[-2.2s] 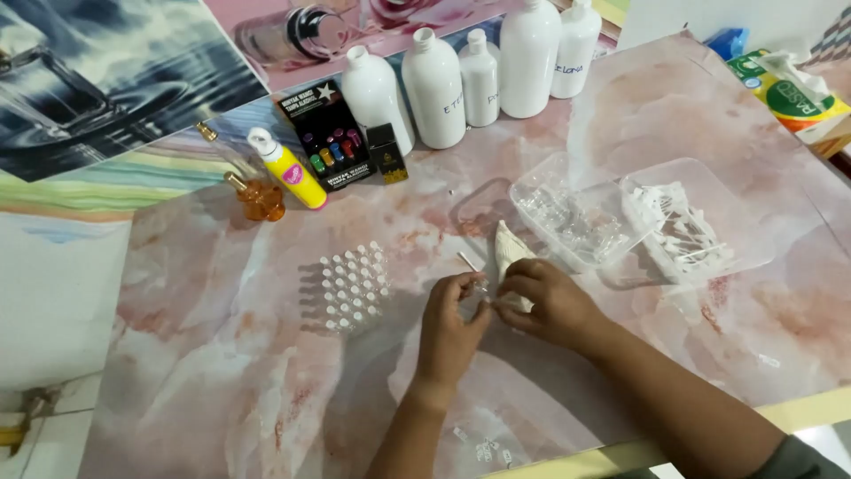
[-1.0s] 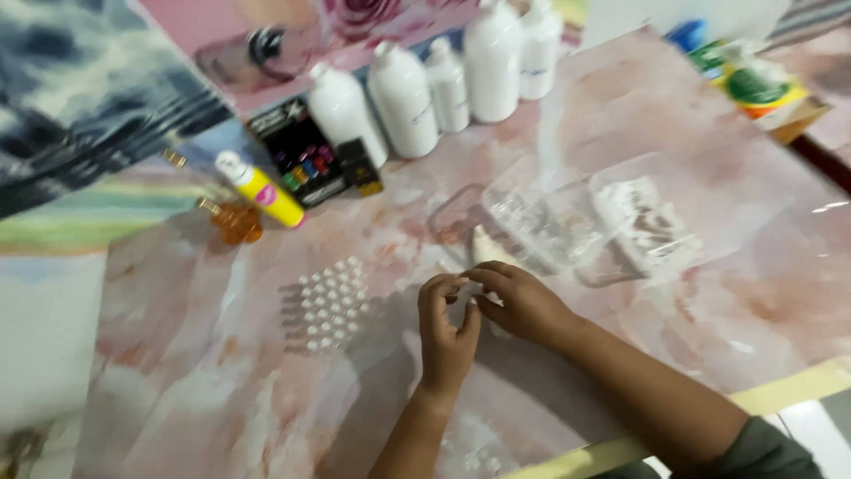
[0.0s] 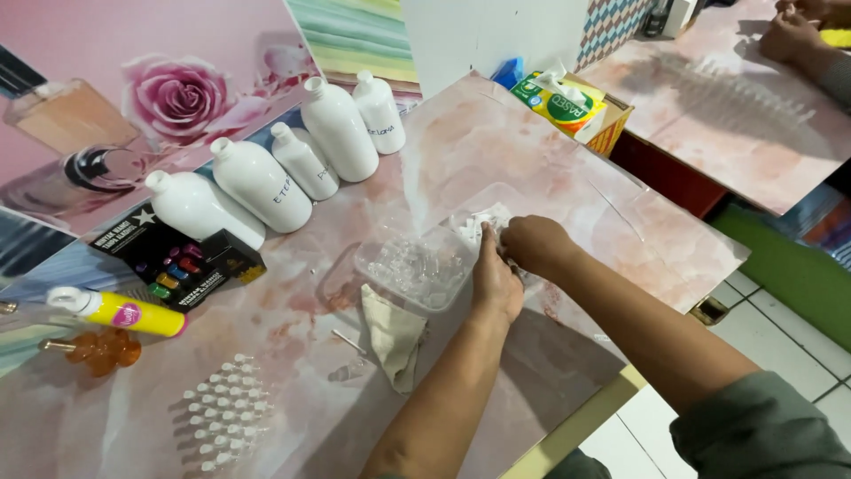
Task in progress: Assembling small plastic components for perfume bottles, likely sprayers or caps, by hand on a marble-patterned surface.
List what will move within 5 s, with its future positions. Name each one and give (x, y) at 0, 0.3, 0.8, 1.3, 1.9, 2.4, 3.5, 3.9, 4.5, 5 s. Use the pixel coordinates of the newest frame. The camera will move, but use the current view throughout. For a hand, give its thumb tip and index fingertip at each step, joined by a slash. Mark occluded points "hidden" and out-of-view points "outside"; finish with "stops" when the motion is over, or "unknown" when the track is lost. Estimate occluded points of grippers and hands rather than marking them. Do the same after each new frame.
white plastic cap with stem: (479, 252) (460, 266) (418, 296) (373, 341) (362, 355) (346, 364) (353, 364) (327, 371) (330, 379) (334, 375)
left hand: (480, 214)/(503, 222) (505, 220)/(493, 222) (416, 332)/(373, 293) (375, 382)/(365, 354) (369, 377)/(365, 370) (362, 375)/(345, 361) (365, 374)/(349, 362) (351, 369)/(346, 360) (356, 378)/(341, 345) (347, 380)/(330, 343)
right hand: (514, 252)/(515, 248) (517, 243)/(506, 237) (423, 293)/(416, 280) (365, 345)/(365, 329) (364, 357)/(361, 346) (355, 367)/(350, 357) (359, 372)/(363, 348) (348, 390)/(319, 360) (346, 389)/(327, 366) (349, 387)/(331, 361)

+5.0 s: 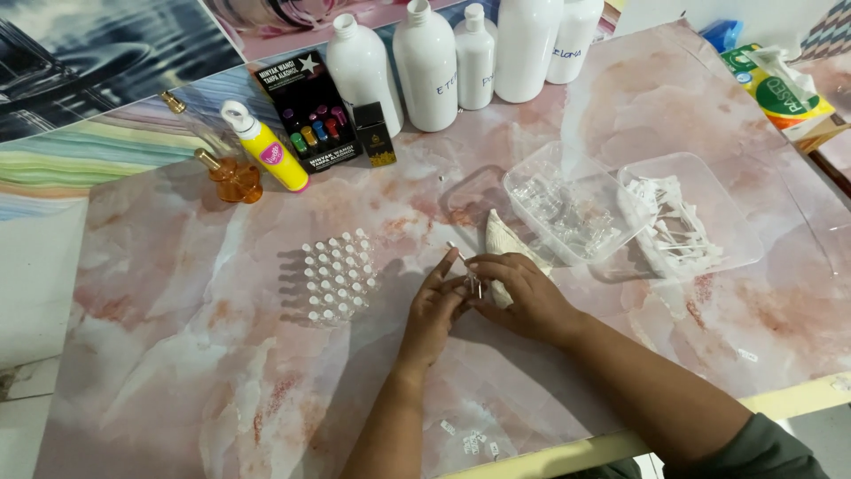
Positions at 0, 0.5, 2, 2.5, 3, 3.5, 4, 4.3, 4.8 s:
small clear vial: (475, 286) (464, 280) (381, 301) (376, 303) stops
white plastic cap with stem: (473, 278) (461, 269) (379, 296) (373, 297) stops
left hand: (465, 289)/(451, 249) (470, 290)/(443, 253) (406, 324)/(373, 309) (403, 323)/(370, 312) (404, 323)/(370, 310) (438, 298)/(412, 274) (519, 282)/(506, 264) (521, 284)/(510, 272) (540, 267)/(526, 256)
right hand: (469, 296)/(469, 264) (475, 300)/(473, 255) (396, 309)/(392, 296) (394, 309)/(389, 295) (401, 301)/(389, 289) (422, 270)/(418, 258) (515, 278)/(501, 263) (518, 282)/(504, 269) (525, 264)/(512, 240)

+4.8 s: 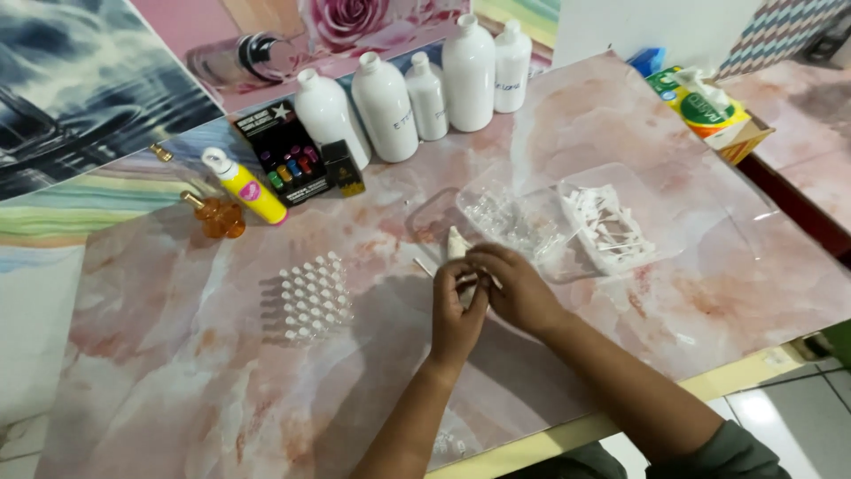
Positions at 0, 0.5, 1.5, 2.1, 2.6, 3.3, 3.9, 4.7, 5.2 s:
handful of small clear vials: hidden hidden hidden (413, 272) (389, 286) (390, 284) (395, 285) (409, 287) (415, 285)
left hand: (487, 276)/(474, 267) (506, 184)/(517, 204) (531, 166)/(516, 179) (418, 273)/(413, 265) (408, 281)/(393, 268) (409, 281)/(396, 267) (408, 282)/(400, 266) (422, 291)/(414, 267) (422, 292)/(417, 269)
right hand: (477, 275)/(461, 254) (535, 230)/(542, 220) (543, 210)/(538, 199) (416, 272)/(411, 250) (423, 274)/(421, 266) (437, 260)/(436, 254) (435, 265)/(433, 262) stops

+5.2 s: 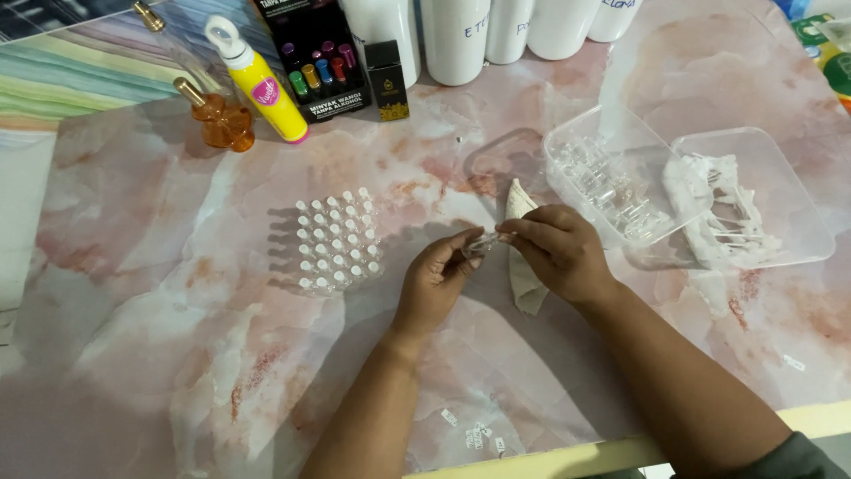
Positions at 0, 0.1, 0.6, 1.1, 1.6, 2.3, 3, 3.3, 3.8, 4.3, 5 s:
left hand: (481, 258)/(480, 227) (481, 255)/(477, 223) (482, 259)/(480, 233) (474, 254)/(462, 229) (475, 253)/(469, 228) (480, 255)/(474, 227) (479, 255)/(467, 225) (486, 263)/(474, 232) stops
right hand: (506, 233)/(504, 224) (506, 228)/(505, 225) (502, 236)/(498, 226) (496, 233)/(491, 236) (498, 241)/(493, 234) (496, 238)/(496, 236) (495, 224)/(491, 224) (501, 228)/(500, 237) (503, 230)/(507, 231) stops

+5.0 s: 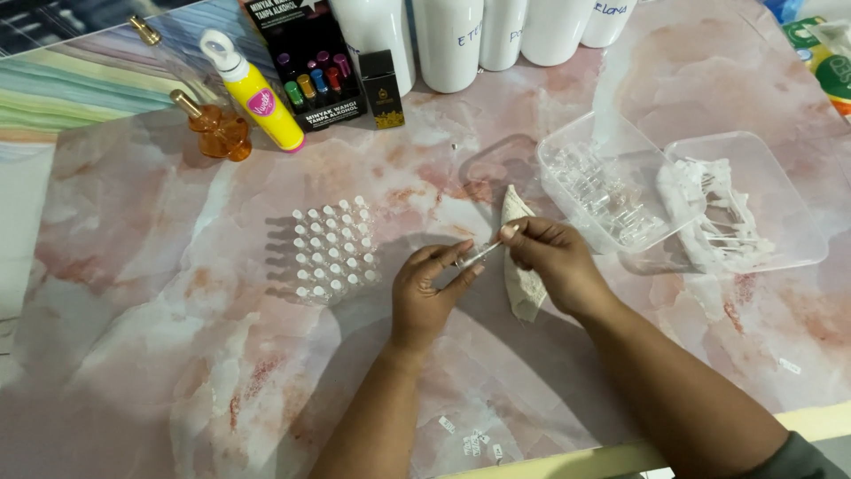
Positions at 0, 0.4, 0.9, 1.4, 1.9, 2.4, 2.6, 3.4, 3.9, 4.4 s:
white cotton swab: (487, 250) (503, 250) (484, 270) (483, 235) (488, 240) (489, 240) (482, 247) (484, 245) (492, 246) (493, 243)
left hand: (481, 267)/(471, 239) (467, 259)/(476, 256) (441, 254)/(461, 267) (467, 257)/(465, 233) (476, 262)/(447, 218) (475, 264)/(447, 221) (473, 266)/(446, 223) (476, 263)/(468, 235) (477, 271)/(475, 245) (485, 277)/(476, 246)
right hand: (499, 231)/(503, 242) (521, 218)/(505, 240) (493, 274)/(484, 268) (496, 234)/(492, 232) (511, 223)/(508, 236) (507, 224)/(507, 238) (485, 242)/(486, 239) (501, 226)/(498, 231) (509, 223)/(499, 234) (506, 227)/(490, 219)

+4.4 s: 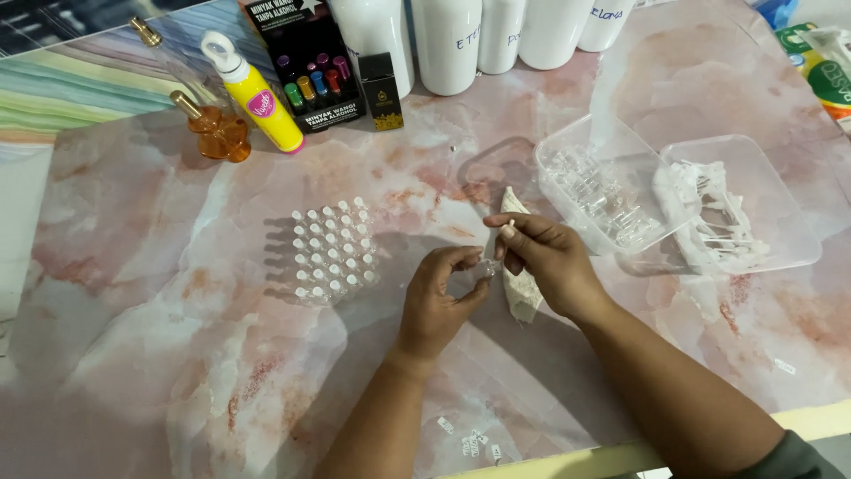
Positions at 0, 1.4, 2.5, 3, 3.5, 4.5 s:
white cotton swab: (492, 245) (484, 262) (490, 244) (491, 248) (487, 247) (484, 257)
handful of small clear vials: (480, 269) (468, 266) (465, 259) (469, 260) stops
left hand: (484, 279)/(475, 248) (482, 271)/(468, 238) (472, 268)/(466, 242) (476, 270)/(471, 246) (472, 268)/(467, 246) (481, 273)/(460, 236)
right hand: (505, 229)/(488, 221) (491, 258)/(488, 251) (512, 221)/(510, 225) (508, 229)/(507, 236) (503, 228)/(500, 237) (490, 247)/(491, 251)

